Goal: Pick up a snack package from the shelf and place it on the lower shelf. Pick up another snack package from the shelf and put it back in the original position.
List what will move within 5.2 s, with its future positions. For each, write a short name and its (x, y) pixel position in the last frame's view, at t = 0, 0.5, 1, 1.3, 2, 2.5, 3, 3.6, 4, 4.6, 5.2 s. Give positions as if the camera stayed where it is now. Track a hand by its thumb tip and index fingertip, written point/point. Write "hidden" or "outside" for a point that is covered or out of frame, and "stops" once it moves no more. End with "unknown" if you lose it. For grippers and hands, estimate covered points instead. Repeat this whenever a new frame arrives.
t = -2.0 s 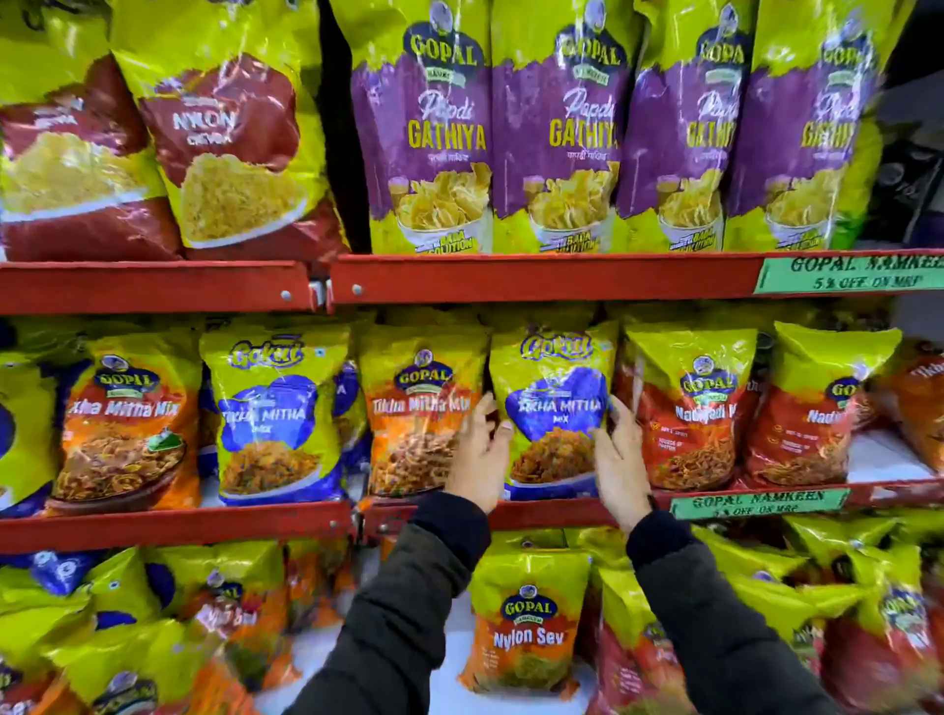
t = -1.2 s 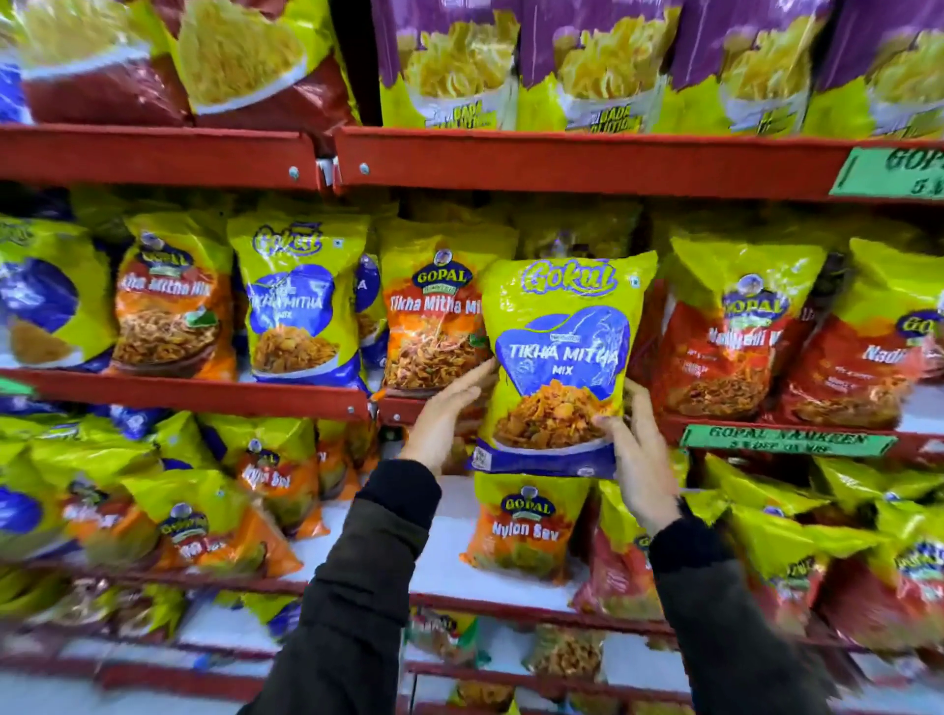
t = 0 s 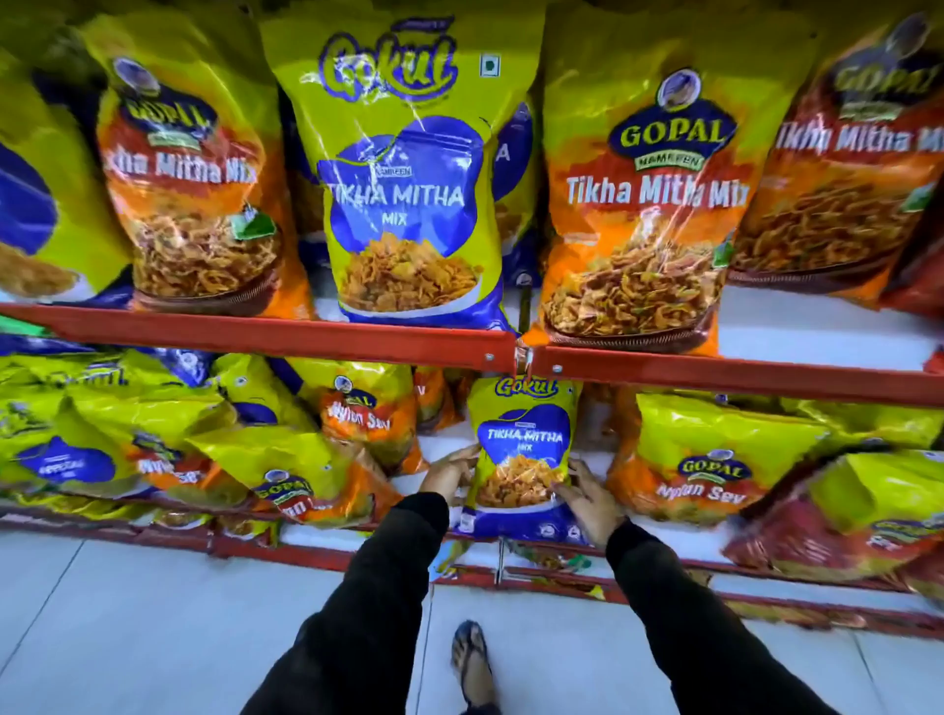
yellow and orange Gopal Tikha Mitha Mix packet: (199, 177) (199, 177) (199, 177) (213, 181) (179, 174) (279, 241) (666, 405) (752, 449) (917, 273) (863, 223) (870, 210)
left hand: (464, 482)/(484, 452) (456, 491)/(459, 461) (210, 285)/(200, 228) (76, 130)/(69, 110) outside/(16, 120) outside (505, 341)/(493, 407) (647, 389)/(646, 453) (900, 153)/(906, 187) (838, 109)/(841, 136) (703, 325)/(704, 298)
right hand: (549, 488)/(556, 462) (540, 504)/(554, 458) (318, 284)/(344, 212) (178, 122)/(261, 124) (170, 124)/(170, 129) (310, 156)/(324, 163) outside/(890, 378) outside outside outside (909, 371)/(938, 336)

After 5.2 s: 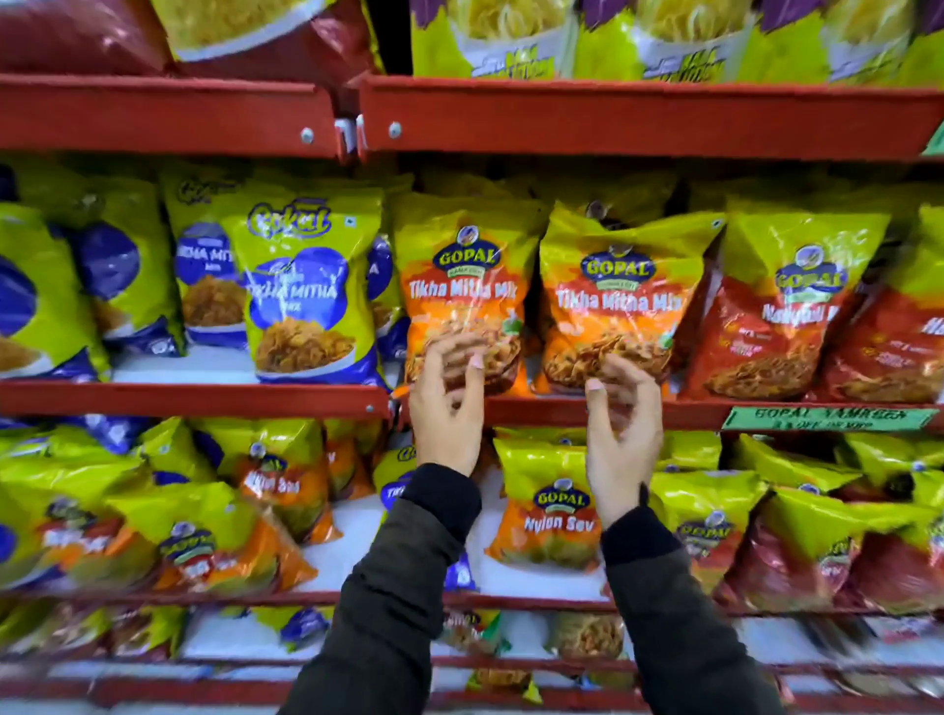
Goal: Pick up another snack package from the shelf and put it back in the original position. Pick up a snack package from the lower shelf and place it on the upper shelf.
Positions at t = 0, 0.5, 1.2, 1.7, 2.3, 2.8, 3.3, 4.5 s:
yellow and blue Gokul Tikha Mitha Mix packet: (401, 494) (401, 494) (423, 523) (302, 475) (164, 282) (172, 288) (188, 290) (157, 285)
left hand: (475, 355)/(474, 339) (393, 483)/(387, 476) (379, 508)/(380, 493) (156, 508)/(190, 463) outside/(28, 250) (42, 224)/(89, 239) (79, 217)/(95, 226) (395, 232)/(385, 182)
right hand: (600, 380)/(608, 358) (465, 494)/(462, 490) (433, 512)/(432, 508) (298, 511)/(307, 477) (167, 305)/(185, 275) (169, 221)/(186, 218) (204, 205)/(226, 220) (448, 235)/(471, 199)

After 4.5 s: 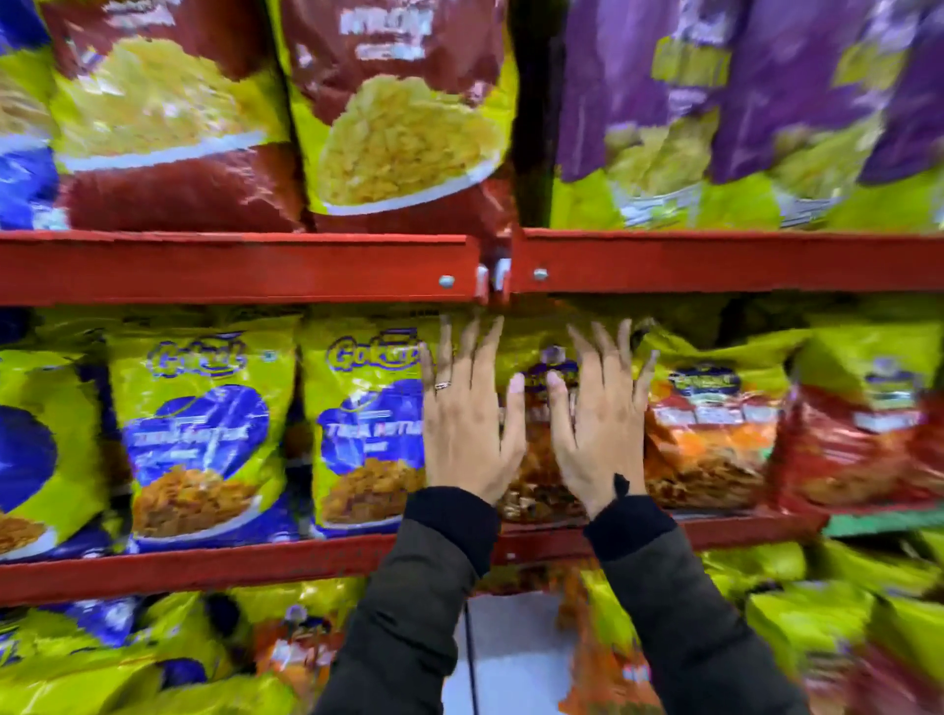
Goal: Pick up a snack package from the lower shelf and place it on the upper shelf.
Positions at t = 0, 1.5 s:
left hand: (514, 374)/(494, 322) (628, 340)/(629, 368)
right hand: (559, 371)/(573, 331) (776, 333)/(782, 367)

